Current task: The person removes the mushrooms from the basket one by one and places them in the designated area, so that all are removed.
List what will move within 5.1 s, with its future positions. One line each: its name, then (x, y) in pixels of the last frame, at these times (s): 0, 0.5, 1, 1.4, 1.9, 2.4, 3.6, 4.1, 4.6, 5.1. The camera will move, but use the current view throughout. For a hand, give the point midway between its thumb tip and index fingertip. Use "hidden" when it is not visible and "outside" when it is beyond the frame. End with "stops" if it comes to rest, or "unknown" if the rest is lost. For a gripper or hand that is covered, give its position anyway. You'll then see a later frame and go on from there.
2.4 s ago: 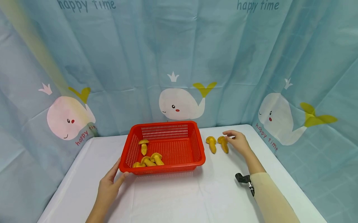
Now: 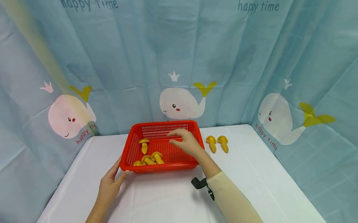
yellow toy mushroom: (158, 158) (158, 158) (158, 158) (158, 158) (158, 158) (158, 158) (154, 152) (158, 149) (165, 147) (179, 150)
right hand: (164, 139) (151, 140) (145, 144) (147, 148) (150, 153) (151, 155) (148, 145) (153, 141) (162, 138) (176, 140)

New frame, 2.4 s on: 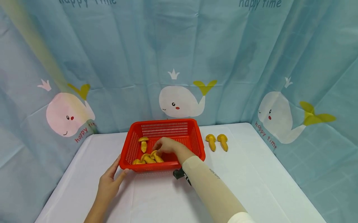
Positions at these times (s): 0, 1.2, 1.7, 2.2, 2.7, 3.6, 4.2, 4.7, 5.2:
yellow toy mushroom: (157, 157) (154, 151) (158, 148) (165, 146) (178, 149) (207, 150) (221, 149) (225, 145) (229, 145)
right hand: (150, 154) (147, 144) (152, 140) (162, 137) (176, 139) (207, 141) (221, 140) (225, 137) (229, 136)

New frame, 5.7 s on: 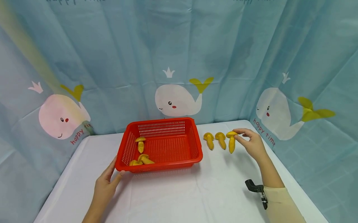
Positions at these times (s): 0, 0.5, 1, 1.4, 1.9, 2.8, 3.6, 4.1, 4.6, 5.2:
right hand: (232, 134) (234, 136) (232, 135) (231, 133) (231, 131) (229, 132) (230, 129) (228, 127) (224, 127) (209, 129)

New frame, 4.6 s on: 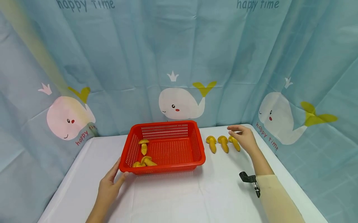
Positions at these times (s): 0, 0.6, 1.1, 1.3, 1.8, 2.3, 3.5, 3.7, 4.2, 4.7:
right hand: (226, 130) (212, 132) (196, 132) (191, 133) (178, 135) (161, 137) (138, 142) (139, 144) (138, 150) (137, 154)

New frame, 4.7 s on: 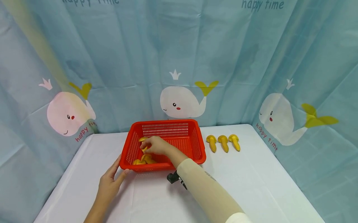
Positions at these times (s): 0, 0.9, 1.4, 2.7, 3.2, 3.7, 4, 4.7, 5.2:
yellow toy mushroom: (148, 160) (148, 159) (147, 160) (146, 155) (148, 151) (152, 150) (158, 153) (177, 159) (190, 160)
right hand: (138, 152) (140, 157) (140, 158) (137, 149) (140, 145) (146, 143) (152, 145) (174, 151) (187, 151)

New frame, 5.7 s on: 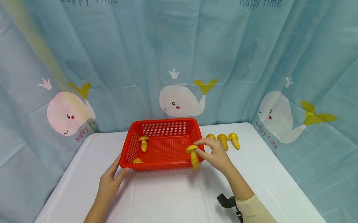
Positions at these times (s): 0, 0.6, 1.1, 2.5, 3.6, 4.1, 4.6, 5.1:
yellow toy mushroom: (194, 157) (202, 153) (207, 150) (216, 154) (217, 158) stops
right hand: (191, 149) (200, 145) (206, 143) (214, 147) (215, 150) stops

